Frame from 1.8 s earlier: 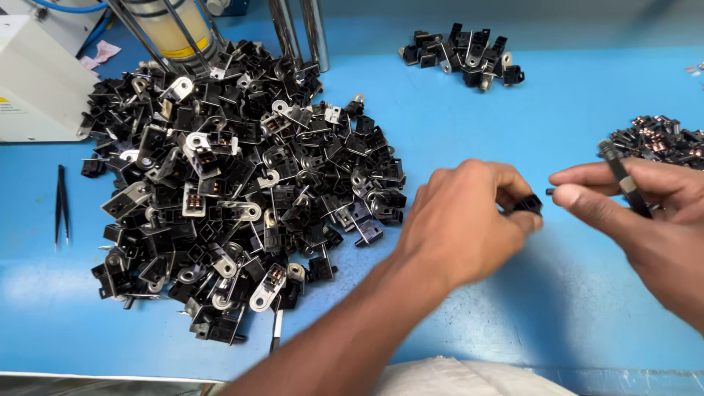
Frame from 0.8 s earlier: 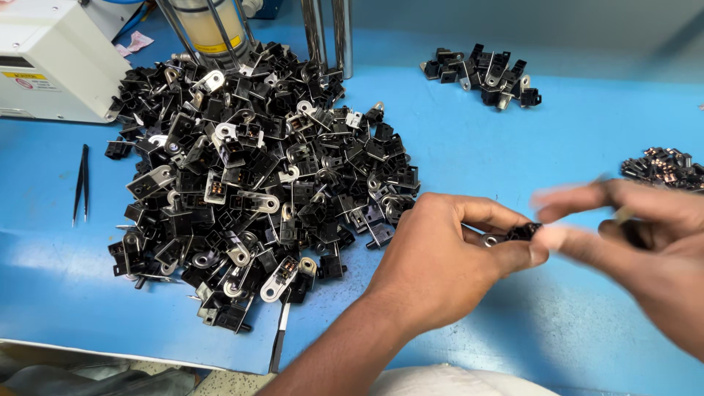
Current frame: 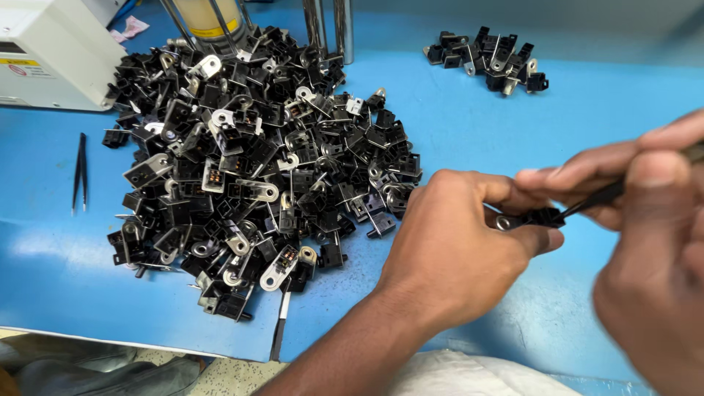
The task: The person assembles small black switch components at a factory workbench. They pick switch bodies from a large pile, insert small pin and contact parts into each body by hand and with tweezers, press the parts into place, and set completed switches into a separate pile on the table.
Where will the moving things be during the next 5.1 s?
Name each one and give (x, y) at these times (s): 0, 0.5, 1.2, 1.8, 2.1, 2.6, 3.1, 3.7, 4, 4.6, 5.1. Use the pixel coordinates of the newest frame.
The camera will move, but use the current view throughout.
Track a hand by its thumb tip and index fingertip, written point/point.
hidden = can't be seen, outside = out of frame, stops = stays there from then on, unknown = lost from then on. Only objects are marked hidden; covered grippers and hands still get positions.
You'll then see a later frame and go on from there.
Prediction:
black tweezers with silver tips: (618, 189) (582, 100) (646, 203) (649, 162) (644, 167) (611, 206) (598, 205) (621, 201) (596, 237) (582, 229) (619, 205)
black switch body with metal bracket: (536, 81) (536, 81) (510, 247) (469, 244) (487, 233) (496, 225) (486, 219) (494, 218) (520, 175) (497, 197) (483, 203)
black pin with copper contacts: hidden hidden hidden (608, 182) (595, 171) (527, 229) (512, 217) (510, 213) (507, 207) (501, 196) (520, 194)
left hand: (554, 241)/(538, 221) (403, 157)/(393, 146) (534, 264)/(520, 241) (491, 263)/(479, 246) (509, 257)/(493, 240) (510, 247)/(514, 220) (504, 243)/(502, 216) (507, 238)/(498, 216) (494, 189)/(519, 168) (475, 199)/(495, 193) (493, 220)/(492, 189)
right hand: (661, 124)/(612, 125) (553, 119)/(574, 102) (599, 213)/(590, 212) (612, 196)/(625, 178) (596, 186)/(598, 180) (542, 240)/(557, 239) (527, 222)/(536, 214) (613, 163)/(594, 164) (553, 195)/(530, 199) (525, 203)/(512, 204) (528, 211)/(529, 189)

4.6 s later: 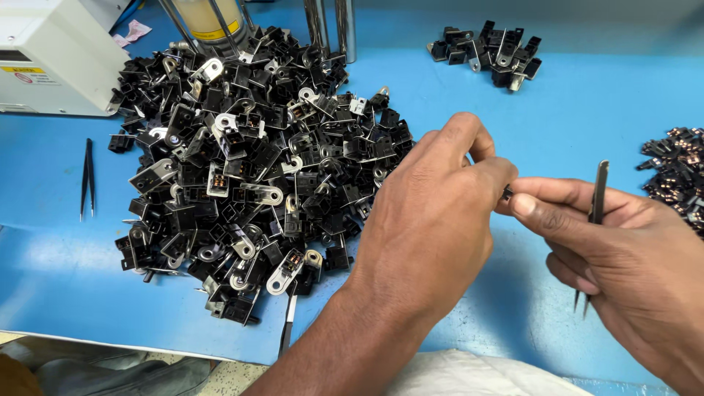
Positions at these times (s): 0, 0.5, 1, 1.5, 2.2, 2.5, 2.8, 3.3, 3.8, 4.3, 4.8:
black tweezers with silver tips: (594, 225) (632, 201) (646, 183) (637, 134) (616, 175) (586, 110) (550, 65) (694, 176) (684, 147) (685, 180) (625, 234)
black switch body with metal bracket: (505, 195) (490, 200) (494, 200) (513, 203) (492, 210) hidden hidden hidden hidden hidden hidden
black switch body with metal bracket: (526, 73) (526, 73) (526, 73) (526, 73) (526, 73) (526, 73) (517, 70) (546, 231) (496, 259) (513, 222) (488, 212)
black pin with copper contacts: (509, 194) (529, 191) (514, 192) (533, 196) (511, 207) hidden hidden hidden hidden hidden hidden
black pin with copper contacts: hidden hidden hidden hidden hidden hidden hidden hidden (620, 177) (557, 190) (518, 203)
left hand: (483, 198)/(503, 191) (501, 219)/(500, 187) (518, 217)/(503, 189) (533, 225)/(519, 200) (511, 218)/(502, 197) (400, 131)/(393, 132) (450, 135)/(453, 120) (561, 254)/(549, 238) (528, 257)/(521, 239) (536, 236)/(528, 216) (520, 222)/(519, 199)
right hand: (534, 200)/(521, 201) (538, 208)/(539, 186) (557, 209)/(554, 191) outside/(631, 117) (653, 150)/(617, 156) (553, 135)/(571, 133) (517, 90)/(541, 87) (633, 182)/(634, 193) (618, 182)/(627, 187) (583, 201)/(583, 190) (602, 179)/(589, 184)

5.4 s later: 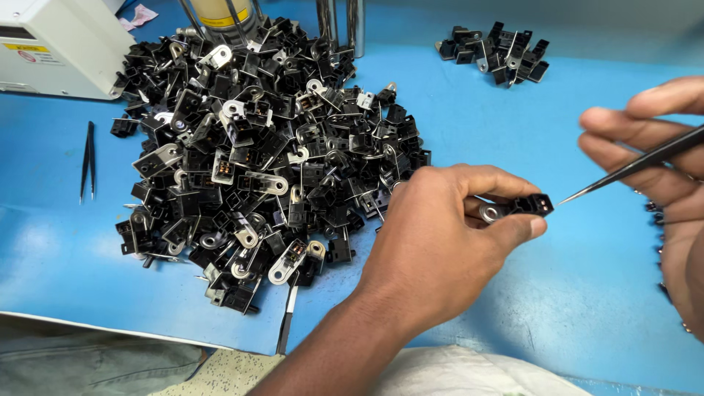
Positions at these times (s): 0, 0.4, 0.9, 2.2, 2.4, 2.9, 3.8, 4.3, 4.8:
black tweezers with silver tips: (644, 162) (613, 198) (525, 61) (606, 256) outside (702, 248) (684, 234) (661, 191) (618, 179)
black switch body with metal bracket: (521, 207) (534, 224) hidden (385, 171) stops
black switch body with metal bracket: hidden hidden hidden (540, 226) (517, 231) (477, 233) (519, 248) (525, 240) (523, 231)
black pin with copper contacts: (543, 204) (556, 224) hidden hidden hidden hidden hidden hidden hidden
black pin with copper contacts: hidden hidden hidden hidden hidden hidden (563, 237) (535, 235) (534, 224)
left hand: (538, 229)/(535, 207) (552, 245)/(547, 224) (403, 126)/(392, 110) (547, 245)/(547, 194) (532, 246)/(545, 218) (501, 244)/(502, 223) (539, 283)/(527, 247) (550, 270)/(536, 232) (554, 264)/(538, 226)
right hand: outside/(636, 122) (676, 135)/(635, 131) (503, 95)/(528, 78) (590, 231)/(585, 281) (641, 277)/(637, 307) (652, 273)/(661, 265) (586, 249)/(597, 234) (586, 230)/(575, 197) (700, 125)/(651, 114)

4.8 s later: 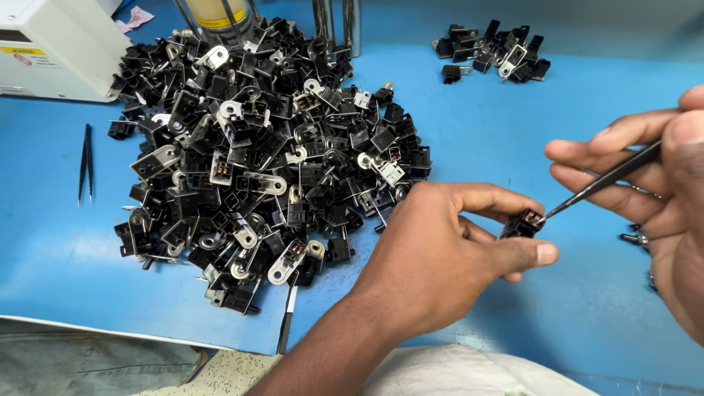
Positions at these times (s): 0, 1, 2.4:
black tweezers with silver tips: (616, 173) (669, 238) (684, 200)
black switch body with metal bracket: (523, 225) hidden (391, 140)
black switch body with metal bracket: (453, 74) (453, 74) (524, 214)
black pin with copper contacts: hidden (635, 253) (556, 199)
left hand: (553, 259)/(537, 221) (440, 107)/(432, 75) (547, 238)/(533, 225)
right hand: (698, 117)/(649, 107) (631, 260)/(625, 249) (572, 215)/(578, 194)

